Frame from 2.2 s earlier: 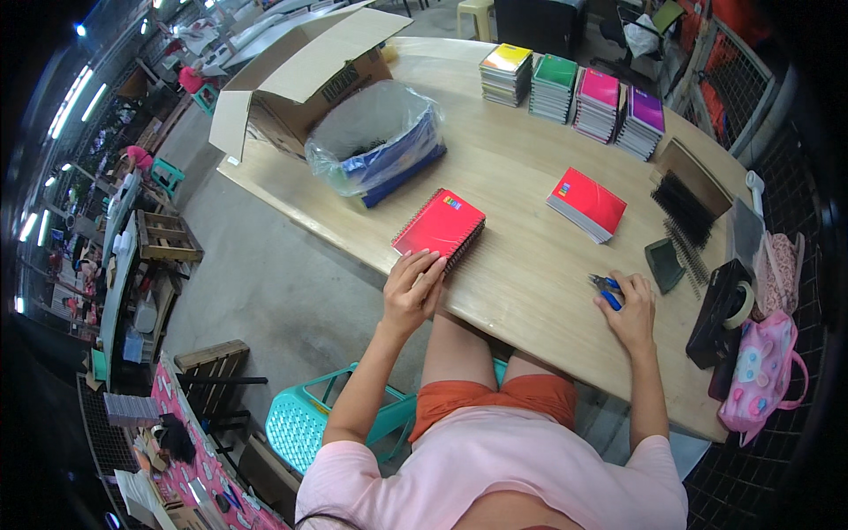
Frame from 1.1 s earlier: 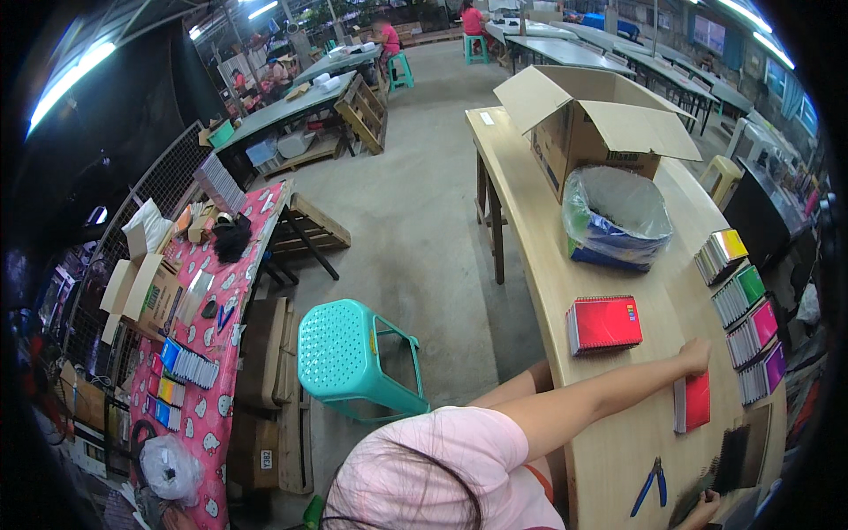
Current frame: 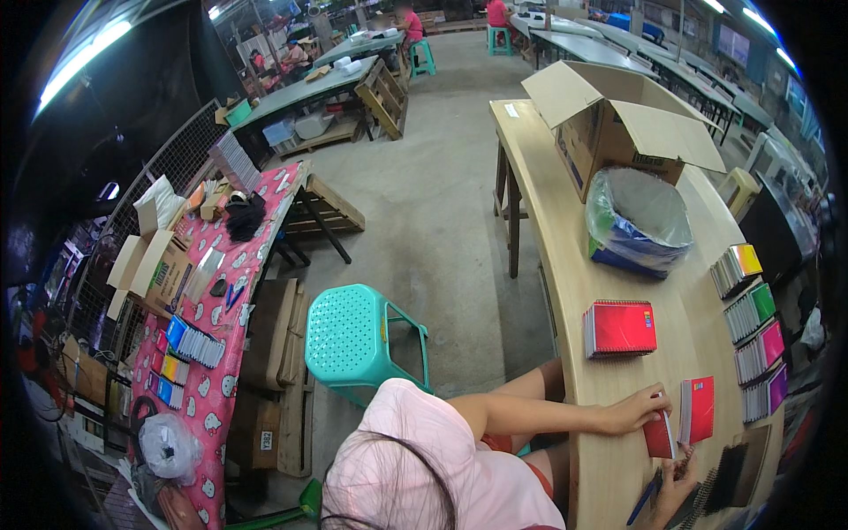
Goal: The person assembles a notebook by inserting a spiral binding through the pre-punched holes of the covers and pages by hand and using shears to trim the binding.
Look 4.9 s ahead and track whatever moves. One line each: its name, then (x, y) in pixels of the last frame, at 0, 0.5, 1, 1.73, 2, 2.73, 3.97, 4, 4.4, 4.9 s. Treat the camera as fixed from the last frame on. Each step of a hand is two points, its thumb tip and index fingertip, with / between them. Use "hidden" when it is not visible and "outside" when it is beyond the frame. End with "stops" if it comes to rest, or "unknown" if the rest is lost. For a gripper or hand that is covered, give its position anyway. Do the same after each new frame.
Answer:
right hand: (670, 460)/(680, 449) (666, 450)/(669, 452) (681, 452)/(685, 442) (676, 461)/(678, 453) (673, 461)/(675, 455) (668, 463)/(672, 458) (670, 448)/(679, 443) stops

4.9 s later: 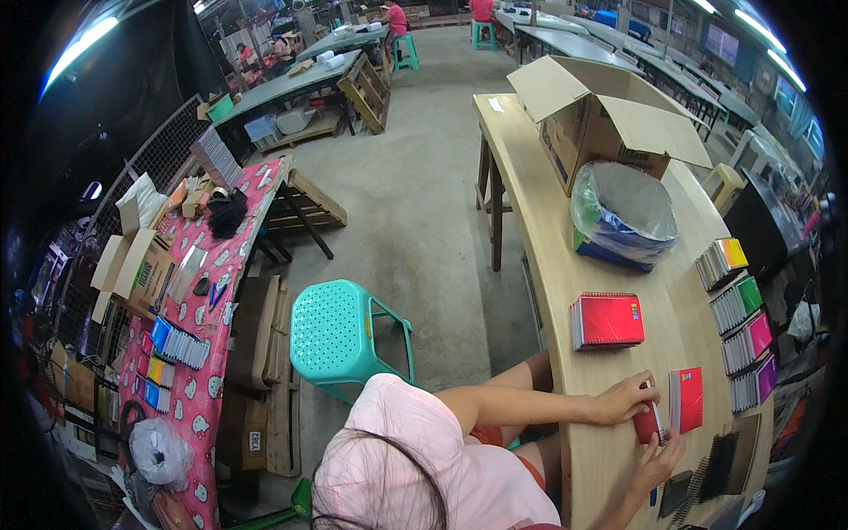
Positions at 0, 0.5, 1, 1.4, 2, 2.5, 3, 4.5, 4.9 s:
blue-handled cutters: (653, 497) (653, 497) (653, 497) (653, 497) (653, 497) (653, 497) (653, 497) (676, 475) (660, 420)
red notebook: (648, 423) (643, 415) (628, 432) (627, 431) (627, 435) (628, 432) (632, 430) (614, 431) (600, 430)
dark green rubber pad: (674, 493) (674, 493) (678, 492) (674, 494) (668, 452) (659, 438) (667, 425) (700, 472) (700, 472)
black spiral coil: hidden hidden (624, 479) (624, 480) (627, 472) (631, 458) (644, 436) (633, 431) (617, 431)
left hand: (643, 411)/(652, 402) (636, 406)/(648, 400) (629, 423)/(636, 416) (628, 424)/(635, 415) (627, 422)/(635, 411) (629, 420)/(641, 396) (631, 403)/(639, 396) (626, 396)/(625, 399) (619, 396)/(616, 397)
right hand: (661, 434)/(669, 430) (645, 439)/(685, 418) (661, 505)/(681, 496) (657, 521)/(676, 475) (666, 454)/(656, 441) (653, 432)/(648, 434) (664, 419)/(657, 420) (658, 477)/(681, 468) (641, 432)/(662, 412)

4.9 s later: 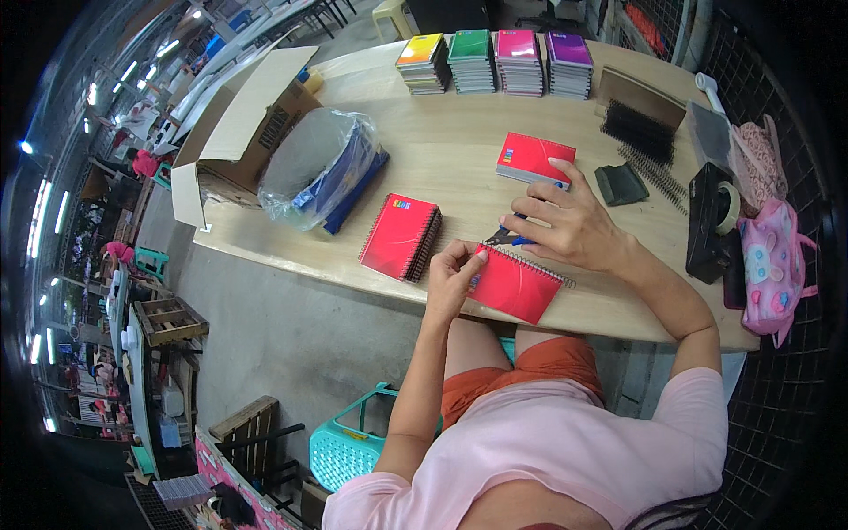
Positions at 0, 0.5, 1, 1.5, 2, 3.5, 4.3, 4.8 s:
blue-handled cutters: (514, 236) (517, 238) (567, 223) (545, 246) (520, 232) (544, 222) (544, 227) (555, 218)
red notebook: (514, 284) (509, 280) (499, 232) (511, 276) (510, 288) (506, 267) (410, 240) (420, 220)
black spiral coil: (525, 264) (520, 260) (516, 230) (511, 252) (517, 276) (510, 241) (392, 233) (389, 209)
left hand: (485, 253)/(486, 254) (483, 254)/(480, 255) (506, 276)/(504, 265) (491, 250)/(481, 233) (489, 259)/(488, 227) (464, 230)/(457, 216) (371, 170)/(392, 164) (392, 223)/(386, 205)
right hand: (529, 248)/(514, 221) (529, 255)/(520, 227) (546, 236)/(549, 221) (530, 265)/(541, 238) (526, 243)/(525, 210) (538, 252)/(527, 218) (539, 243)/(535, 230) (530, 240)/(544, 221)

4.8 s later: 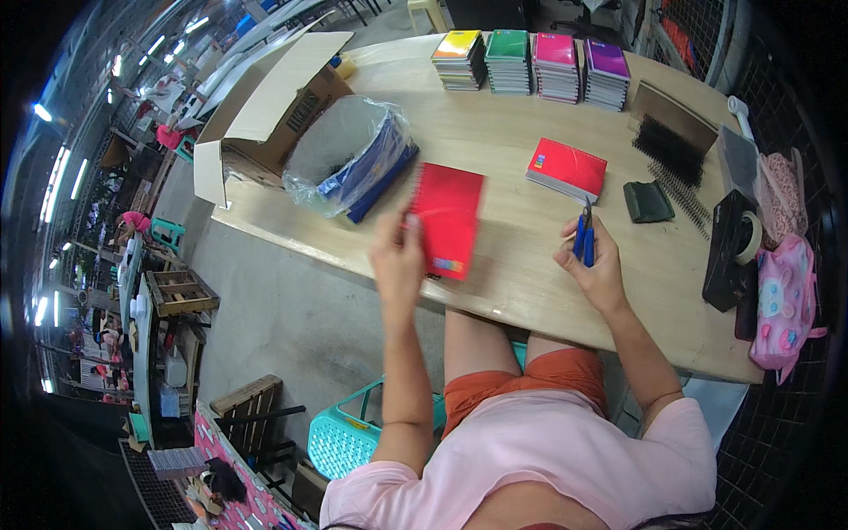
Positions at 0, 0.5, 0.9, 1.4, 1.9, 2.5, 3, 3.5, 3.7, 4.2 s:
blue-handled cutters: (584, 235) (638, 249) (644, 254) (675, 250) stops
red notebook: (445, 220) (429, 231) (424, 232) stops
red notebook: (568, 166) (568, 166) (568, 166) (566, 165) (558, 181) (552, 243) (547, 241) stops
black spiral coil: (413, 205) (404, 213) (398, 214) (395, 220) (395, 220) (590, 231) (599, 235) (615, 238) (610, 237) (627, 243)
left hand: (416, 220)/(411, 202) (393, 225)/(395, 211) (393, 222)/(393, 209) (535, 136)/(516, 126) (514, 172)/(514, 153) (523, 234)/(523, 229) stops
right hand: (554, 251)/(569, 233) (624, 268)/(635, 235) (635, 278)/(649, 239) (671, 187)/(674, 183) (677, 187)/(683, 182) (600, 232)/(592, 223) (593, 241)/(589, 231) (583, 243)/(583, 229) (579, 243)/(581, 230) (569, 248)/(575, 233)

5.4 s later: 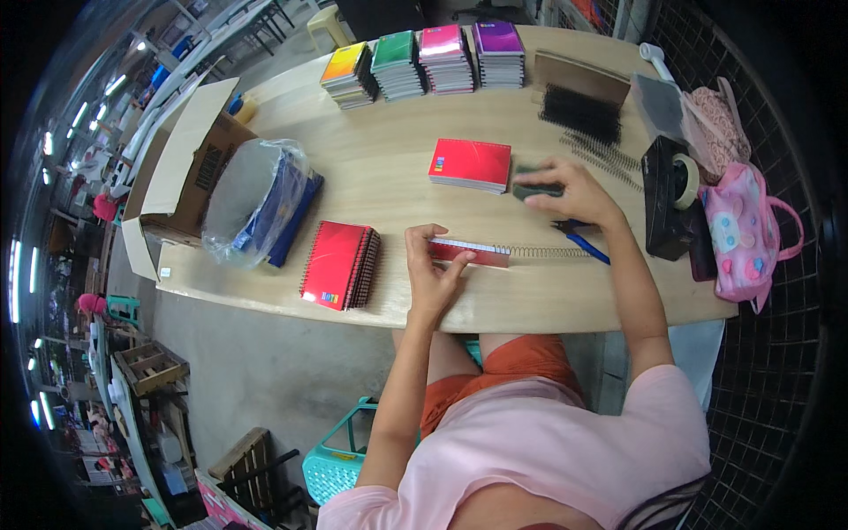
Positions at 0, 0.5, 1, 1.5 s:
dark green rubber pad: (537, 183) (504, 223) (494, 224) (485, 219)
black spiral coil: (543, 252) (542, 264) (532, 258) (517, 248)
left hand: (470, 252)/(445, 238) (473, 254)/(448, 240) (472, 254)/(447, 238) (444, 246)/(436, 238)
right hand: (536, 204)/(528, 180) (501, 228)/(505, 225) (490, 224)/(502, 230) (474, 229)/(481, 224)

